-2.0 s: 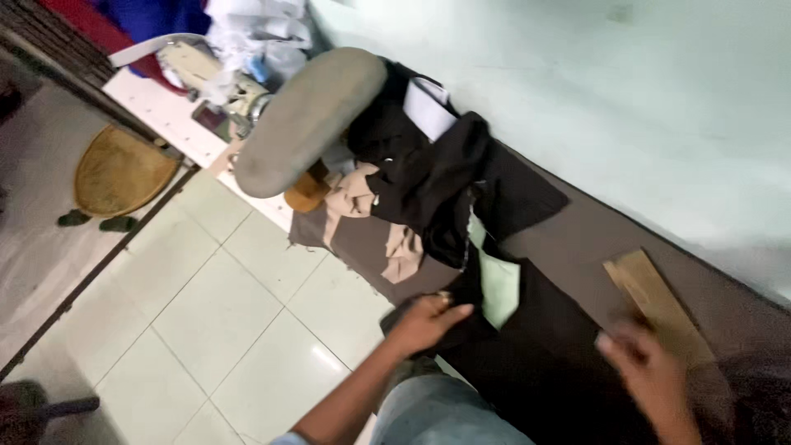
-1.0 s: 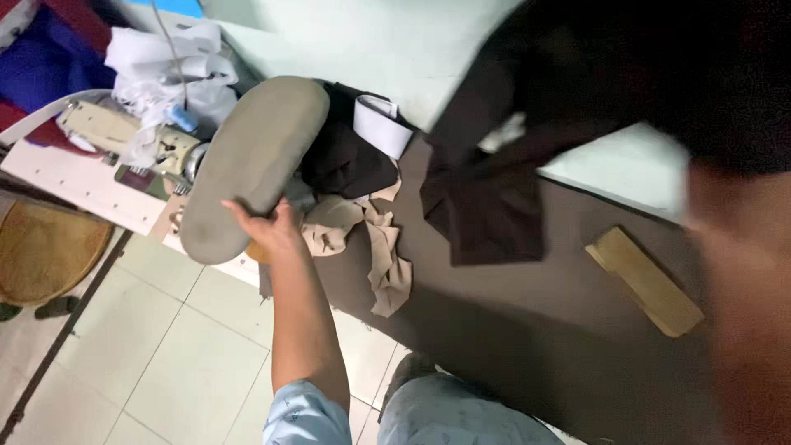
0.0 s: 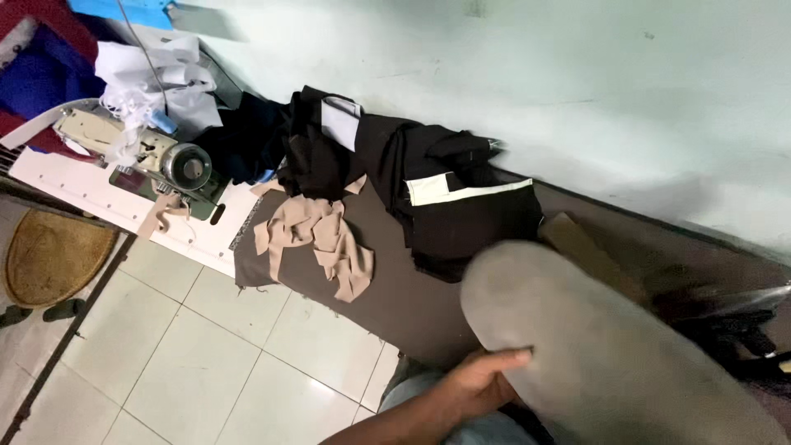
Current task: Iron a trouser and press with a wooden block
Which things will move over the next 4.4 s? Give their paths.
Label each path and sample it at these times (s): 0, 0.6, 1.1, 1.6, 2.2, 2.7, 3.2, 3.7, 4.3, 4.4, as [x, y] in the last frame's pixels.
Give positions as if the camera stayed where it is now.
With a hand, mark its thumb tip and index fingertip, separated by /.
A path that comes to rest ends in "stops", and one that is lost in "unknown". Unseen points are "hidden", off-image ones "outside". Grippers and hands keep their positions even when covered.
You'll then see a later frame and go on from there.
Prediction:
dark brown trousers: [457, 210] [457, 213] [560, 223] [494, 320] [481, 301] [489, 152] [439, 157] [359, 229] [421, 286] [427, 286]
grey padded sleeve board: [606, 358] [609, 379] [558, 398] stops
left hand: [520, 352]/[534, 346] [430, 233]/[415, 246] outside/[695, 444] [489, 361]/[487, 361] [420, 289]/[389, 302] [455, 229]/[370, 131] [329, 219]/[337, 214] [357, 312]/[363, 301] [439, 404]/[441, 394] [441, 405]/[446, 397]
right hand: [717, 414]/[701, 403] [738, 435]/[745, 436] [616, 334]/[621, 330] [599, 357]/[600, 333] [513, 434]/[539, 434] [620, 141]/[594, 110] [504, 117]/[513, 118] [480, 213]/[500, 197] [569, 273]/[564, 274] [551, 257]/[554, 275]

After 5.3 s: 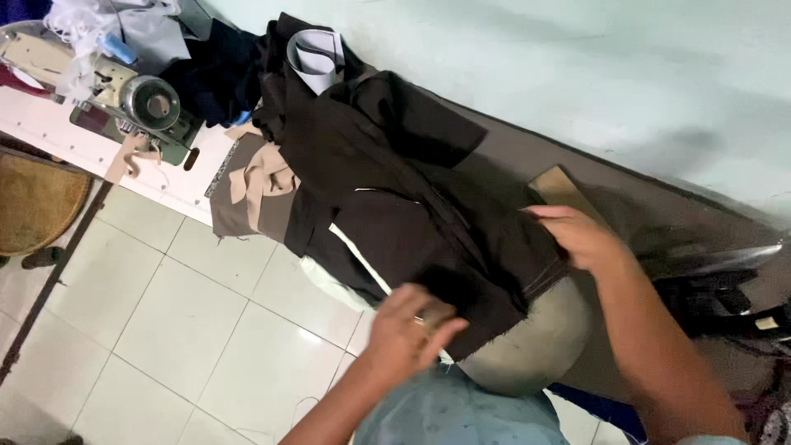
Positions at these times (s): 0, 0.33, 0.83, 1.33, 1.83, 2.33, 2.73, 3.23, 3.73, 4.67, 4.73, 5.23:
dark brown trousers: [414, 222] [411, 222] [364, 174] [409, 222] [416, 219] [419, 205] [424, 219] [424, 212] [422, 202] [394, 177] [394, 178] [410, 189]
left hand: [464, 321]/[451, 312] [490, 308]/[480, 305] [416, 246]/[412, 248] [480, 366]/[476, 303] [460, 320]/[447, 299] [395, 313]/[400, 278] [405, 348]/[407, 314] [413, 125]/[400, 140] [384, 127]/[379, 134] [431, 212]/[444, 194] [442, 213]/[453, 201] [473, 257]/[483, 252]
right hand: [519, 227]/[506, 217] [542, 305]/[541, 231] [488, 129]/[479, 122] [593, 267]/[603, 263] [571, 261]/[557, 237] [575, 270]/[565, 254] [585, 273]/[578, 245] [455, 285]/[488, 216] [471, 254]/[503, 198] [470, 247]/[473, 220] [470, 261]/[474, 232] [486, 298]/[493, 266]

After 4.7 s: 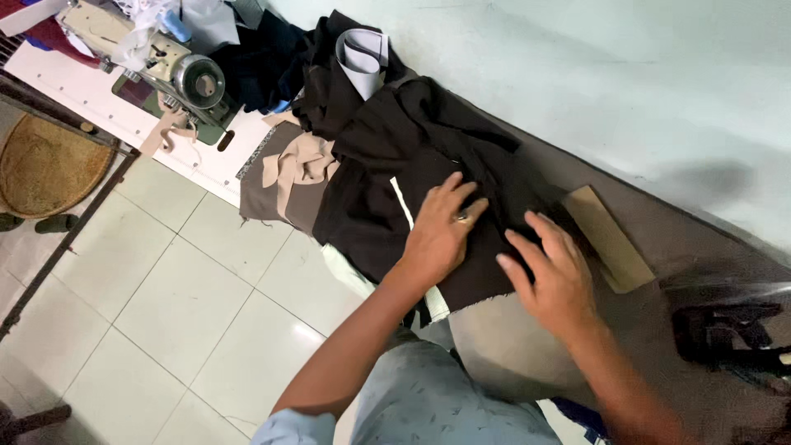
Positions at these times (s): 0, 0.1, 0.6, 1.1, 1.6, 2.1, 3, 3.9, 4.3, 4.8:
dark brown trousers: [433, 179] [432, 181] [449, 193] [441, 194] [437, 194] [441, 215] [426, 191] stops
black and silver steam iron: [727, 328] [727, 328] [727, 328] [736, 312] [586, 349] [542, 271] [481, 177] [512, 223] [527, 246] [515, 275]
left hand: [467, 217]/[484, 200] [478, 219]/[491, 208] [506, 265]/[517, 261] [490, 266]/[519, 262] [485, 253]/[506, 218] [459, 156]/[462, 150] [465, 256]/[430, 219] [460, 285]/[439, 246] [457, 283]/[435, 245] [437, 267]/[409, 239]
right hand: [506, 254]/[511, 228] [504, 267]/[511, 240] [514, 307]/[525, 276] [742, 323]/[755, 334] [568, 307]/[603, 314] [511, 211]/[558, 206] [443, 120]/[479, 152] [472, 162]/[506, 192] [491, 183]/[530, 192] [460, 243]/[493, 220]

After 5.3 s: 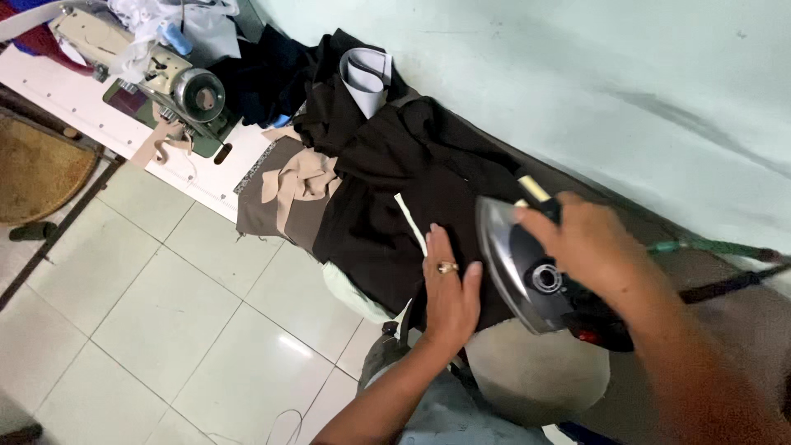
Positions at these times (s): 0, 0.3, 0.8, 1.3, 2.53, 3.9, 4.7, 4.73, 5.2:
black and silver steam iron: [544, 274] [529, 254] [494, 199] [496, 196] [530, 250] [536, 246] [501, 214] [498, 209] [508, 225]
rectangular wooden block: hidden hidden hidden hidden hidden hidden [371, 321] [371, 318] [416, 159]
left hand: [469, 261]/[432, 226] [469, 264]/[436, 230] [467, 267]/[434, 232] [491, 296]/[463, 255] [484, 299]/[454, 256] [521, 371]/[516, 285] [352, 286]/[382, 297] [357, 285]/[383, 294] [435, 177]/[407, 137]
right hand: [513, 215]/[555, 214] [503, 190]/[541, 193] [462, 139]/[498, 160] [457, 133]/[499, 173] [489, 183]/[531, 189] unknown

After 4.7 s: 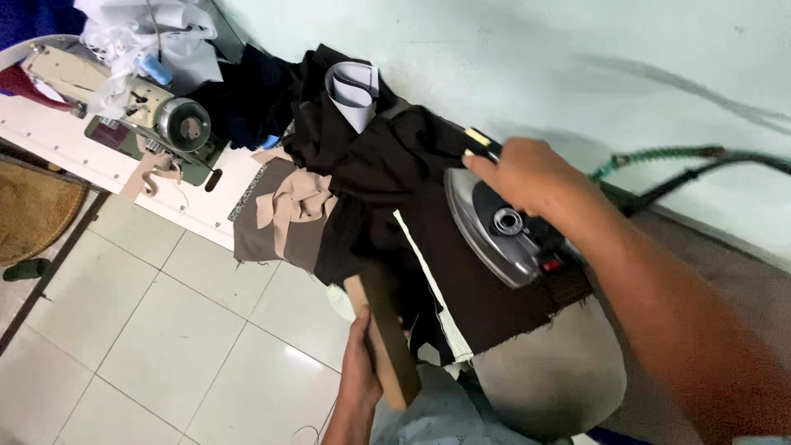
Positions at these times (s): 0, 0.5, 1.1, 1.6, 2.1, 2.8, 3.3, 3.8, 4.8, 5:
dark brown trousers: [424, 216] [424, 216] [424, 216] [424, 216] [424, 216] [424, 216] [424, 216] [424, 216] [451, 236] [452, 239]
black and silver steam iron: [507, 222] [518, 238] [599, 345] [622, 378] [653, 418] [719, 298] [726, 306] stops
rectangular wooden block: [383, 340] [416, 175] [463, 181] [491, 214] [510, 251] [531, 292] [531, 284] [499, 234] [604, 268] [604, 268]
left hand: [365, 306]/[392, 313] [437, 193]/[404, 152] [447, 201]/[494, 184] [482, 238]/[524, 227] [499, 268]/[544, 265] [533, 317]/[557, 308] [493, 308]/[506, 260] [484, 301]/[456, 260] [427, 310]/[431, 285] [417, 321]/[421, 293]
right hand: [464, 157]/[512, 190] [470, 185]/[511, 204] [561, 293]/[605, 303] [585, 346]/[628, 340] [620, 386]/[666, 391] [716, 312]/[727, 323] [518, 322]/[543, 279] [487, 253]/[503, 211] [574, 283]/[556, 294] [572, 282]/[567, 275]

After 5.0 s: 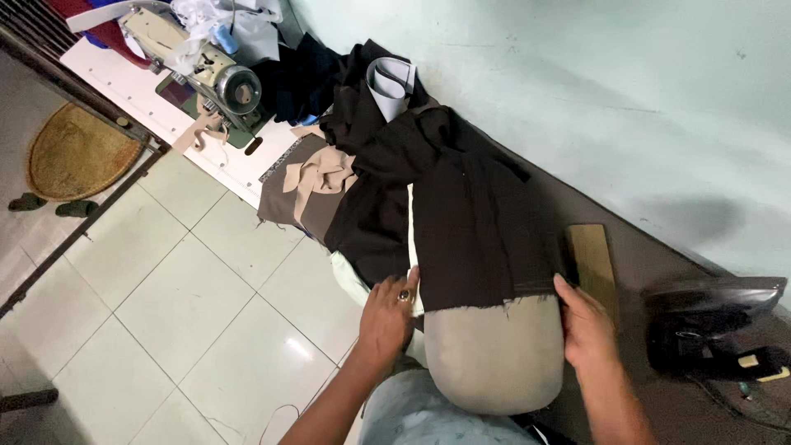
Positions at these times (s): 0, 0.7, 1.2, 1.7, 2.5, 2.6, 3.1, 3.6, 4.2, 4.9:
dark brown trousers: [451, 222] [457, 251] [495, 263] [459, 250] [427, 227] stops
black and silver steam iron: [711, 331] [711, 331] [709, 325] [563, 300] [477, 187] [472, 180] [465, 168] [481, 223] [509, 288] [486, 198]
left hand: [407, 296]/[416, 270] [400, 375]/[413, 345] [494, 274]/[492, 229] [473, 170]/[474, 167] [407, 197]/[404, 182] [418, 224]/[410, 202] [519, 394]/[528, 328] [465, 309]/[457, 313] [435, 159]/[436, 151] [491, 319]/[505, 301]
right hand: [558, 282]/[558, 279] [589, 365]/[579, 384] [704, 332]/[714, 342] [552, 235]/[584, 256] [452, 131]/[486, 161] [448, 125]/[477, 159] [435, 104]/[471, 126] [458, 161]/[497, 193] [503, 226]/[542, 239] [468, 139]/[505, 173]

